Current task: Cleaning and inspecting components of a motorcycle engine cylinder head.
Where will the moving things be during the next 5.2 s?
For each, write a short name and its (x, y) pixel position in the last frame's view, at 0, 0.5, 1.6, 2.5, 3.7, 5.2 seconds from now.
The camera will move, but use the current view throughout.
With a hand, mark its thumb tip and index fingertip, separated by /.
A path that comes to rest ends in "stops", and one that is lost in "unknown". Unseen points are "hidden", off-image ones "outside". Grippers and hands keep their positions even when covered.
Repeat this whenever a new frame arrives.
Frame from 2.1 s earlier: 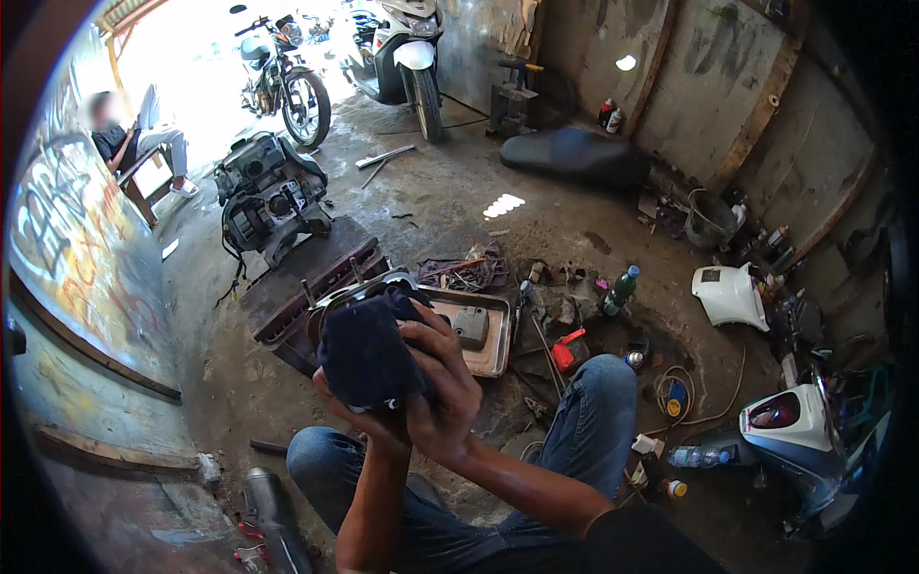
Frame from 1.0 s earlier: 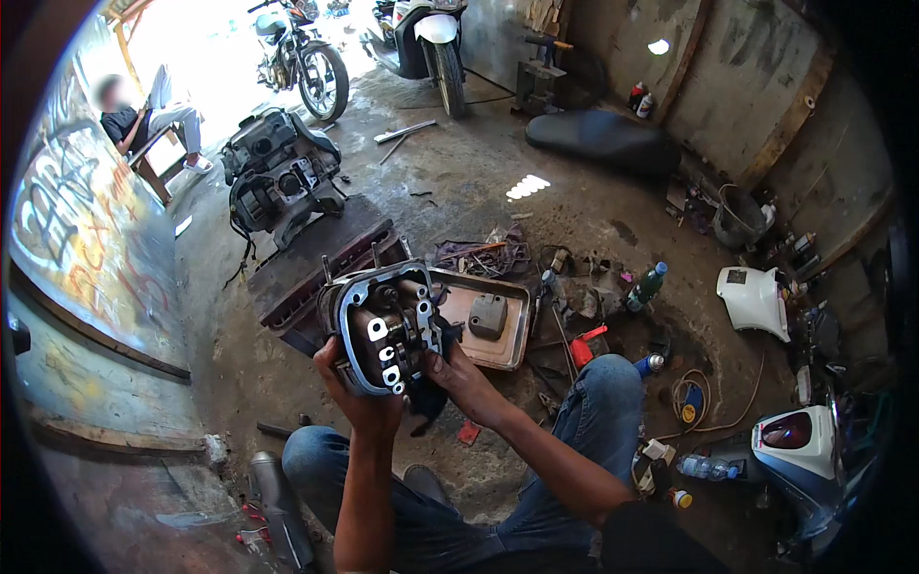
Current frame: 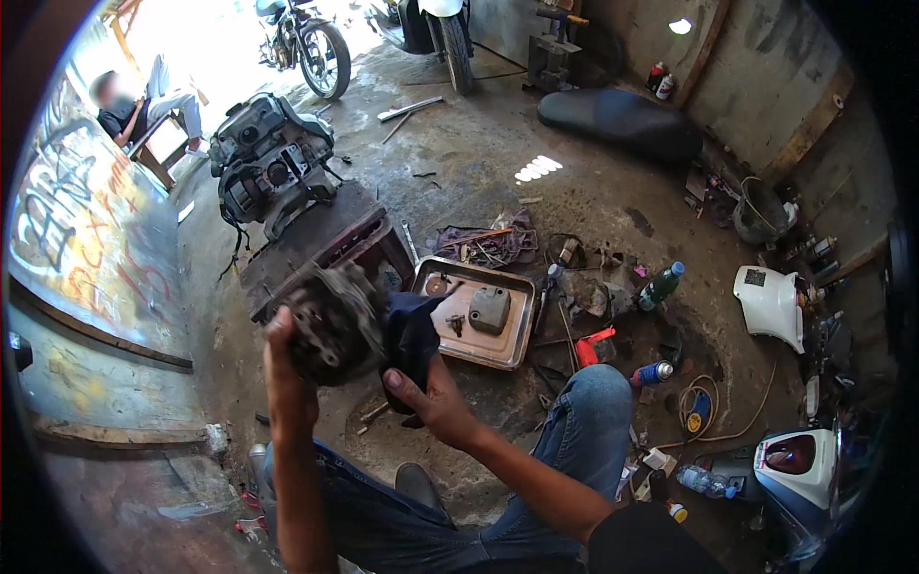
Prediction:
metal engine cylinder head: (330, 324) (300, 236) (308, 231) (300, 225) (291, 230) (294, 230)
dark blue rag: (409, 344) (421, 465) (424, 421) (423, 416) (407, 411) (328, 360)
left hand: (278, 308)/(308, 294) (274, 219)/(289, 225) (292, 219)/(286, 232) (294, 223)/(270, 225) (283, 236)/(250, 235) (286, 349)/(308, 335)
right hand: (389, 377)/(403, 326) (412, 461)/(423, 453) (418, 441)/(426, 431) (420, 435)/(424, 423) (407, 424)/(408, 408) (430, 330)/(430, 327)

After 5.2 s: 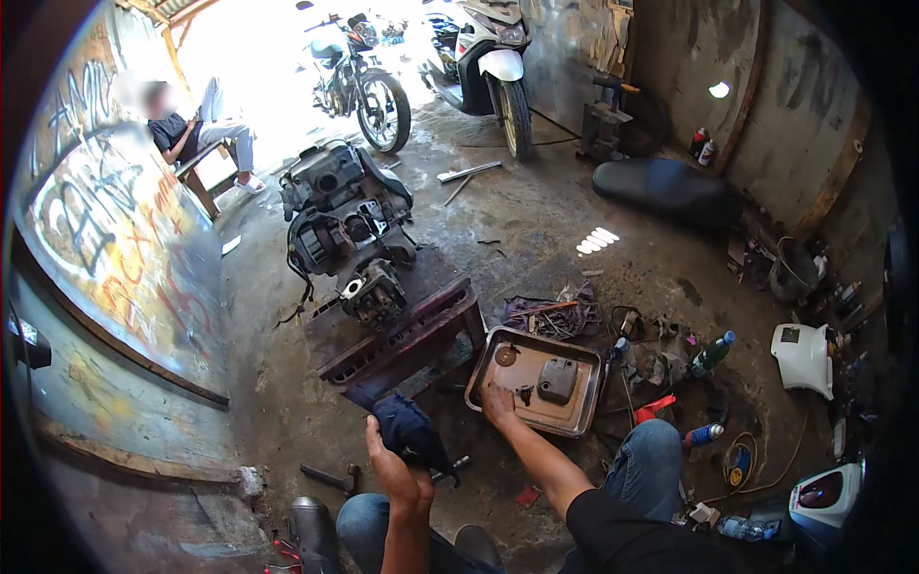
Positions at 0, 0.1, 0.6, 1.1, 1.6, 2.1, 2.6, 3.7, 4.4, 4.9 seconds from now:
dark blue rag: (411, 433) (408, 432) (433, 418) (522, 416) (531, 435) (481, 424) (539, 435) (546, 445) (520, 464) (552, 443)
spark plug: hidden hidden (488, 358) (515, 393) (548, 437) (575, 432) (600, 419) (596, 444) (583, 444) (575, 444)
left hand: (364, 420)/(389, 407) (359, 420)/(386, 404) (394, 403)/(420, 388) (488, 405)/(518, 396) (502, 418)/(527, 406) (414, 405)/(431, 388) (497, 426)/(518, 391) (571, 450)/(565, 445) (473, 429)/(518, 422) (553, 435)/(564, 407)
right hand: (481, 398)/(481, 395) (483, 396)/(483, 393) (490, 361)/(484, 357) (525, 424)/(533, 401) (556, 452)/(569, 429) (573, 447)/(591, 425) (596, 434)/(612, 410) (595, 454)/(603, 431) (586, 438)/(576, 436) (564, 450)/(575, 433)

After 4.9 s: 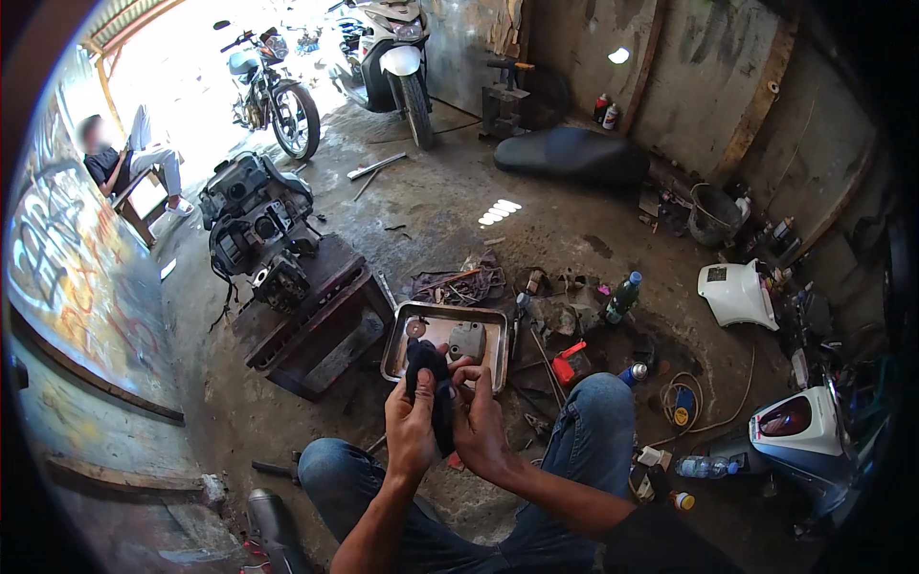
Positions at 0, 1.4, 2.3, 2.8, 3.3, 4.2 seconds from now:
dark blue rag: (429, 382) (430, 376) (435, 420) (385, 407) (397, 415) (416, 416)
spark plug: (458, 385) hidden (437, 364) (370, 357) (387, 369) (429, 371)
left hand: (423, 371)/(439, 349) (435, 384)/(429, 373) (422, 370)/(444, 366) (354, 365)/(383, 354) (380, 380)/(402, 373) (429, 385)/(431, 372)
right hand: (449, 391)/(459, 375) (458, 385)/(460, 374) (459, 364)/(451, 353) (561, 380)/(552, 372) (569, 413)/(563, 408) (444, 349)/(443, 333)

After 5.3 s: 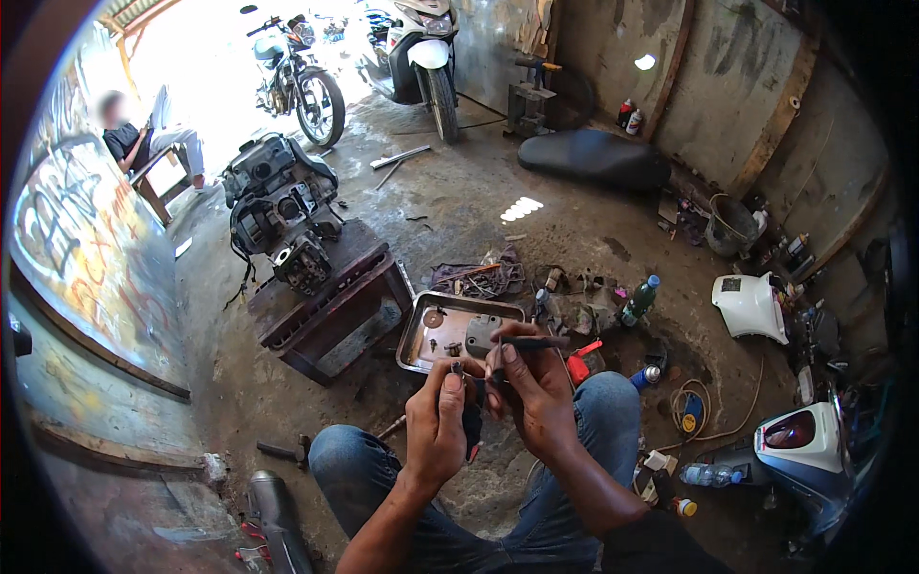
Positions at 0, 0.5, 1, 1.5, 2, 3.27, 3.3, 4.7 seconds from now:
dark blue rag: (468, 420) (455, 405) (480, 411) (476, 414) (481, 411) (497, 415) (497, 414) (491, 409)
spark plug: (459, 372) (475, 372) (503, 367) (488, 376) hidden (493, 381) (492, 381) (506, 382)
dark piece of sandpaper: (528, 343) (527, 376) (539, 356) (550, 360) (542, 359) (559, 338) (560, 340) (535, 341)
left hand: (459, 374)/(475, 369) (474, 381)/(471, 366) (504, 396)/(503, 378) (484, 386)/(485, 373) (492, 395)/(493, 360) (496, 389)/(502, 374) stops
right hand: (506, 351)/(498, 336) (493, 365)/(492, 354) (507, 344)/(503, 343) (517, 356)/(511, 349) (510, 359)/(507, 346) (539, 340)/(521, 344) (537, 345)/(518, 348) (515, 346)/(503, 340)

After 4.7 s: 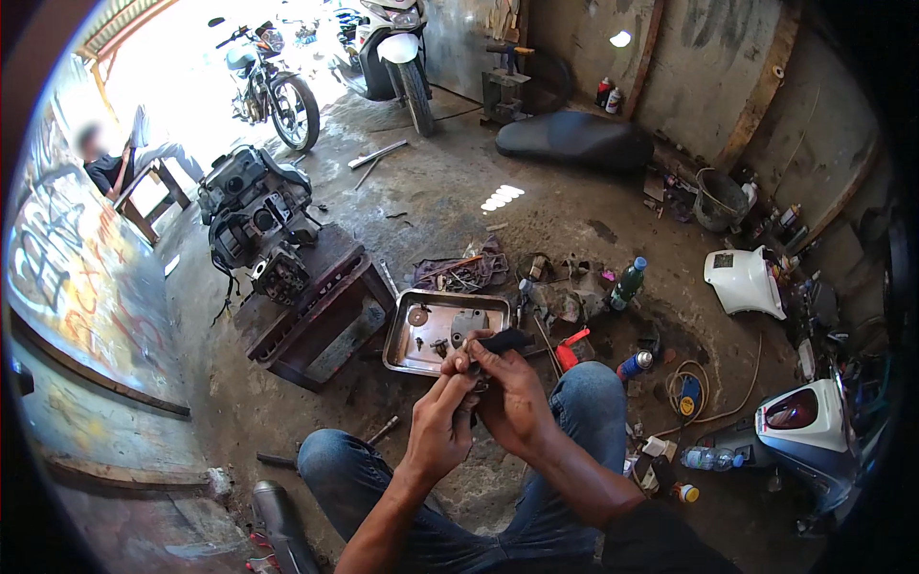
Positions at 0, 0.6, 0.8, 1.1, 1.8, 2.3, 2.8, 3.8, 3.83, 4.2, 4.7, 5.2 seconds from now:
dark blue rag: (465, 413) (457, 409) (466, 409) (467, 414) (465, 410) (456, 405) (456, 425) (441, 412) (440, 412) (456, 423) (433, 412) (445, 415)
spark plug: (478, 385) (458, 383) (464, 374) (458, 381) (471, 376) (464, 374) stops
dark piece of sandpaper: (503, 342) (498, 359) (503, 352) (528, 334) (508, 341) (499, 359) (537, 335) (515, 369) (515, 369) (491, 381) (539, 364) (492, 381)
left hand: (463, 396)/(474, 372) (452, 388)/(461, 362) (462, 394)/(469, 367) (456, 383)/(467, 375) (463, 389)/(476, 376) (457, 381)/(466, 363) (454, 379)/(466, 374) (458, 385)/(458, 373) (460, 385)/(459, 374) (473, 401)/(470, 388) (459, 390)/(458, 376) (468, 392)/(469, 379)
right hand: (482, 349)/(469, 343) (464, 360)/(450, 358) (472, 353)/(460, 353) (510, 334)/(486, 334) (489, 344)/(477, 338) (461, 360)/(456, 355) (505, 332)/(496, 330) (476, 372)/(470, 363) (474, 373)/(469, 363) (467, 366)/(463, 357) (499, 358)/(495, 350) (466, 365)/(466, 361)

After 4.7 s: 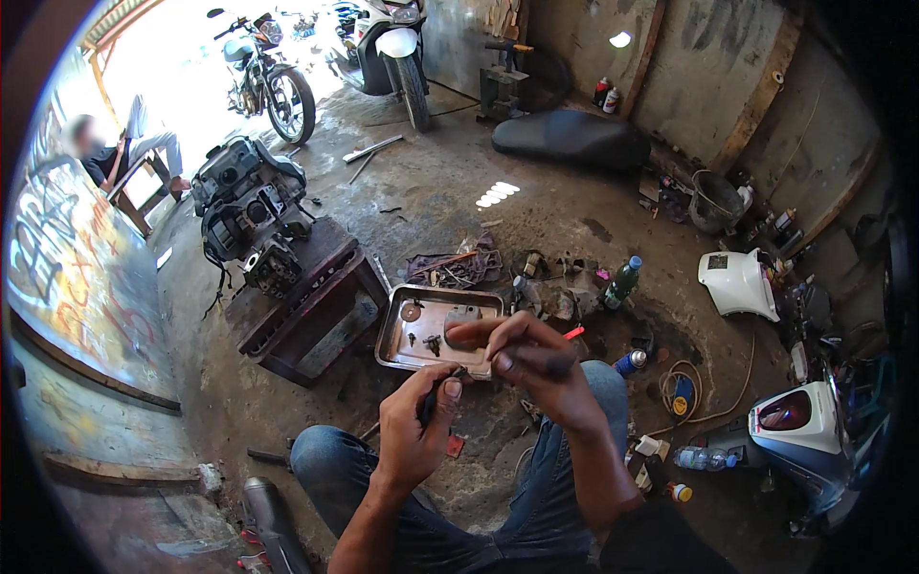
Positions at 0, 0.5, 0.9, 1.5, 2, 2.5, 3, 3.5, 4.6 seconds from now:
dark blue rag: (429, 408) (441, 411) (444, 417) (440, 423) (427, 409) (422, 415) (414, 410) (414, 410) (405, 417)
spark plug: (455, 373) (455, 372) (455, 371) (454, 384) (456, 380) (455, 381) (441, 377) (441, 374) (430, 384)
dark piece of sandpaper: (538, 360) (490, 377) (561, 323) (542, 339) (526, 370) (510, 377) (505, 379) (499, 383) (494, 403)
left hand: (455, 386)/(455, 371) (464, 388)/(466, 375) (452, 381)/(460, 374) (449, 394)/(466, 386) (453, 391)/(445, 372) (450, 395)/(445, 374) (444, 389)/(437, 366) (440, 386)/(434, 364) (434, 393)/(425, 375)
right hand: (497, 354)/(493, 345) (463, 360)/(464, 356) (539, 305)/(525, 298) (540, 305)/(516, 286) (491, 385)/(493, 354) (482, 382)/(484, 371) (478, 379)/(478, 366) (470, 381)/(470, 361) (467, 392)/(478, 376)

